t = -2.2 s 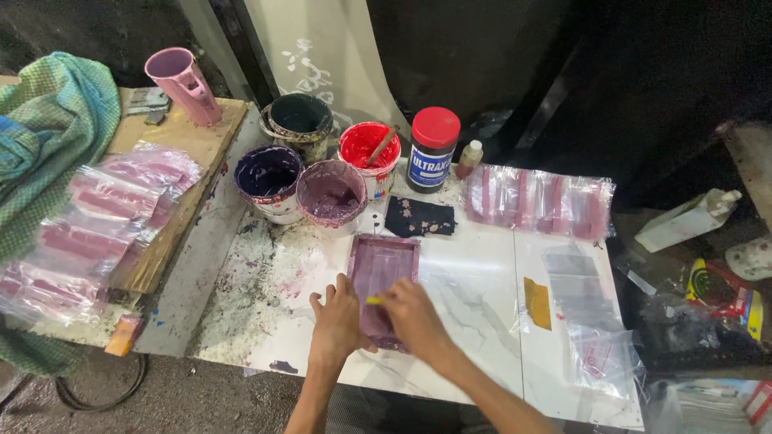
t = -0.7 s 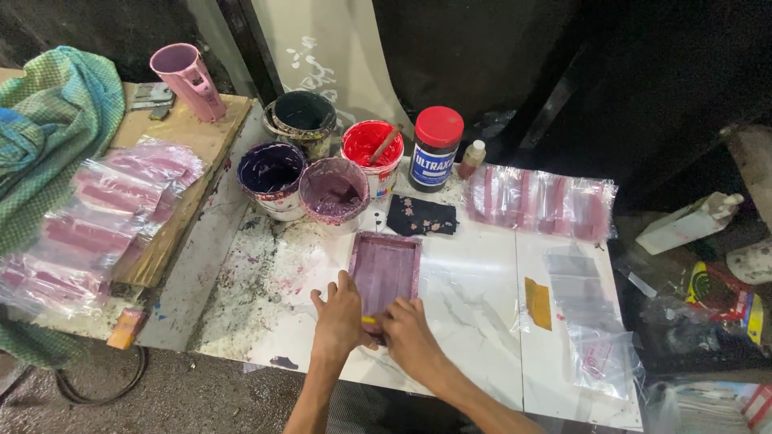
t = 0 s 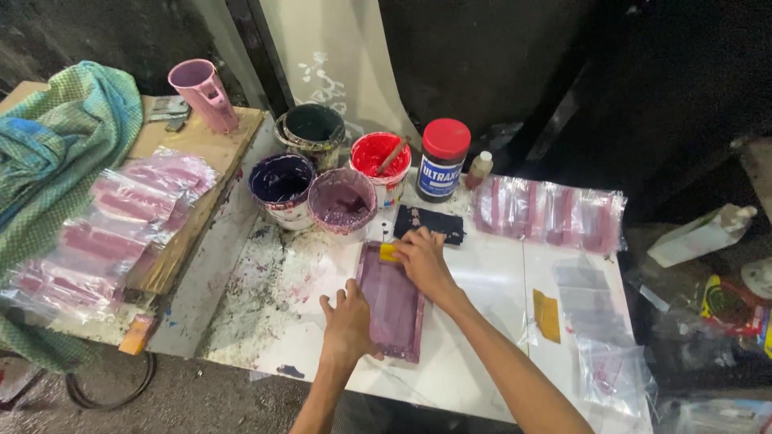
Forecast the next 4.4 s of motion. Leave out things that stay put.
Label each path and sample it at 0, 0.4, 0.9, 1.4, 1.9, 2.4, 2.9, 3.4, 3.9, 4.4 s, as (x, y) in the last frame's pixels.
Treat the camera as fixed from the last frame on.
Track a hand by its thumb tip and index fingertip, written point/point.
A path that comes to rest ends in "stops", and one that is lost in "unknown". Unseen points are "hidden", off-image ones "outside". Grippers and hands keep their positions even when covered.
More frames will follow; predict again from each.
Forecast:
purple-stained screen printing frame: (390, 300) (388, 301) (389, 300) (389, 300) (389, 300) (389, 300) (389, 300) (389, 300) (389, 300) (419, 296)
left hand: (382, 361)/(358, 302) (383, 362)/(358, 287) (357, 296)/(354, 286) (359, 289)/(355, 290) (358, 288)/(357, 294) (358, 288)/(359, 290) (358, 287)/(358, 289) (357, 288)/(358, 289) (357, 288)/(357, 290) (385, 288)/(385, 283)
right hand: (395, 255)/(389, 244) (403, 247)/(396, 235) (436, 302)/(430, 293) (430, 312)/(428, 291) (430, 313)/(429, 291) (431, 316)/(429, 291) (431, 316)/(429, 292) (431, 316)/(430, 292) (432, 317)/(429, 292) (453, 316)/(458, 299)

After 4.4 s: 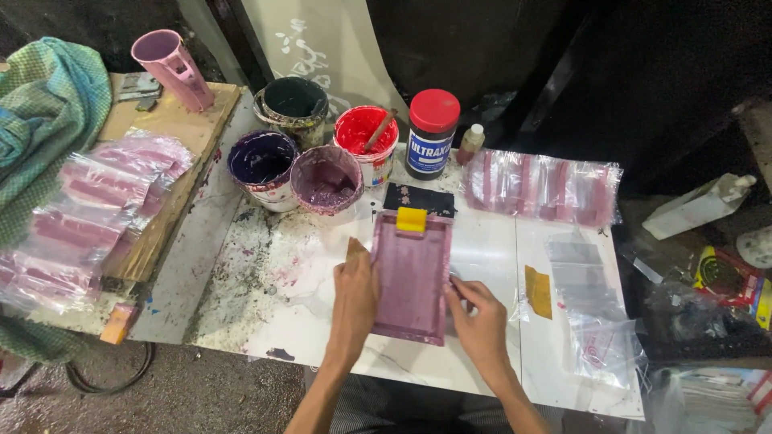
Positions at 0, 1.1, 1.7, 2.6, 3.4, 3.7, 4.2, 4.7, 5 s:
purple-stained screen printing frame: (410, 276) (425, 291) (418, 287) stops
left hand: (376, 269)/(375, 264) (356, 284)/(369, 270) (356, 282)/(367, 272) (371, 281)/(385, 274) (374, 287)/(387, 273) stops
right hand: (445, 295)/(450, 277) (456, 299)/(456, 298) (448, 294)/(450, 286) (446, 296)/(453, 283) (457, 291)/(456, 279) (456, 292)/(455, 279) (456, 291)/(454, 279) (457, 291)/(456, 277) (465, 278)/(461, 269)

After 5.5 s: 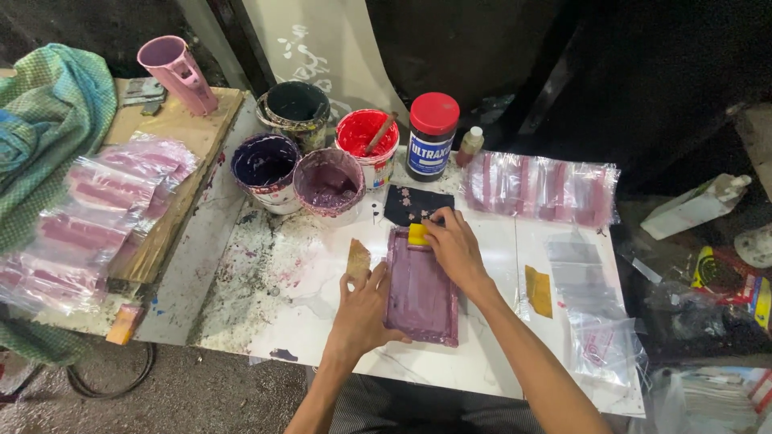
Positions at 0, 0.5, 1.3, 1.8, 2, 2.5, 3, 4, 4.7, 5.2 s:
small yellow squeegee: (420, 235) (418, 255) (418, 255) (419, 294) (418, 255) (412, 307) (430, 249) (420, 243) (420, 314) (421, 265)
right hand: (427, 237)/(424, 226) (422, 260)/(417, 258) (423, 265)/(419, 256) (441, 306)/(420, 292) (425, 259)/(420, 260) (417, 315)/(412, 314) (437, 251)/(429, 251) (432, 249)/(418, 241) (419, 335)/(412, 314) (422, 275)/(417, 272)

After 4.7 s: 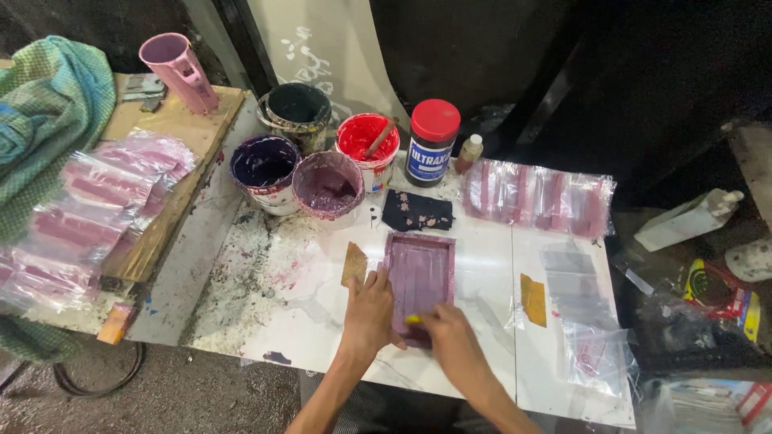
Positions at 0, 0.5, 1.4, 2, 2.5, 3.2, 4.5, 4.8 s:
small yellow squeegee: (416, 319) (418, 271) (414, 303) (420, 270) (415, 249) (417, 310) (427, 275) (418, 247)
right hand: (415, 340)/(409, 319) (419, 281)/(414, 278) (426, 315)/(416, 305) (425, 273)/(419, 273) (417, 251)/(413, 252) (429, 318)/(414, 309) (438, 282)/(428, 282) (423, 248)/(417, 251)

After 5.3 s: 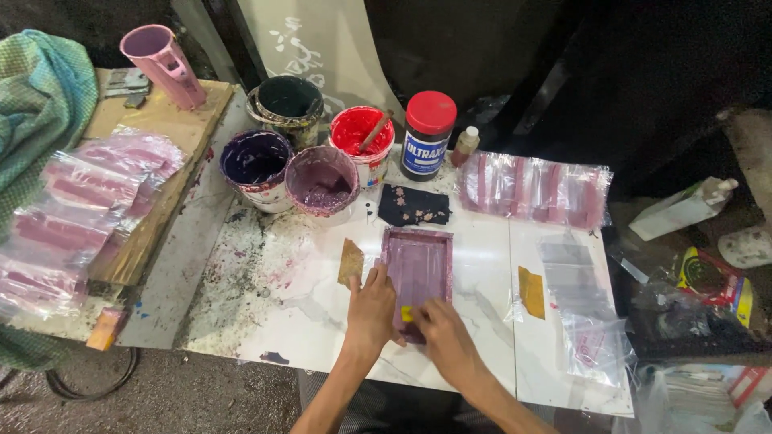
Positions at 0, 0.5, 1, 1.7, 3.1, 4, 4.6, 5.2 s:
purple-stained screen printing frame: (416, 287) (417, 286) (418, 287) (414, 286) (413, 286) (414, 286) (414, 286) (440, 286)
small yellow squeegee: (411, 313) (426, 244) (418, 236) (462, 239) stops
left hand: (403, 346)/(386, 290) (404, 346)/(388, 289) (403, 346)/(388, 288) (346, 301)/(366, 283) (348, 304)/(362, 302) (353, 302)/(367, 306) (360, 298)/(368, 303) (357, 296)/(367, 301)
right hand: (418, 322)/(409, 319) (432, 243)/(425, 248) (420, 233)/(419, 237) (458, 293)/(454, 270) (443, 313)/(451, 285) (442, 314)/(451, 283) (441, 314)/(450, 283) (471, 313)/(480, 283)

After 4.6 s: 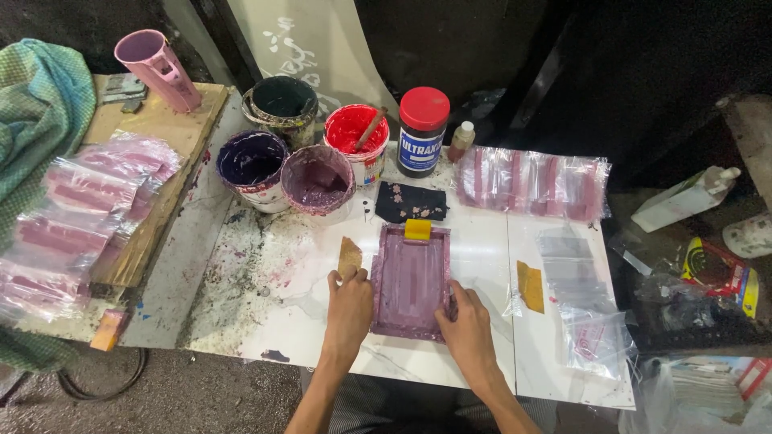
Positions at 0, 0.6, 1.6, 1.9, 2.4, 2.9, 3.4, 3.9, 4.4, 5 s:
purple-stained screen printing frame: (413, 282) (438, 282) (456, 287) stops
left hand: (359, 295)/(367, 299) (356, 293)/(366, 298) (357, 290)/(367, 298) (357, 291)/(368, 298) (356, 292)/(368, 298) (353, 293)/(367, 300) (352, 293)/(366, 299) (341, 286)/(363, 284) (446, 359)/(431, 294) (441, 346)/(432, 289)
right hand: (439, 309)/(448, 278) (469, 308)/(478, 278) (487, 315)/(493, 286) (486, 313)/(492, 287) (485, 314)/(492, 288) (503, 305)/(502, 287) (528, 308)/(522, 287) (508, 305)/(506, 293) (498, 260)/(502, 246) (490, 267)/(492, 251)

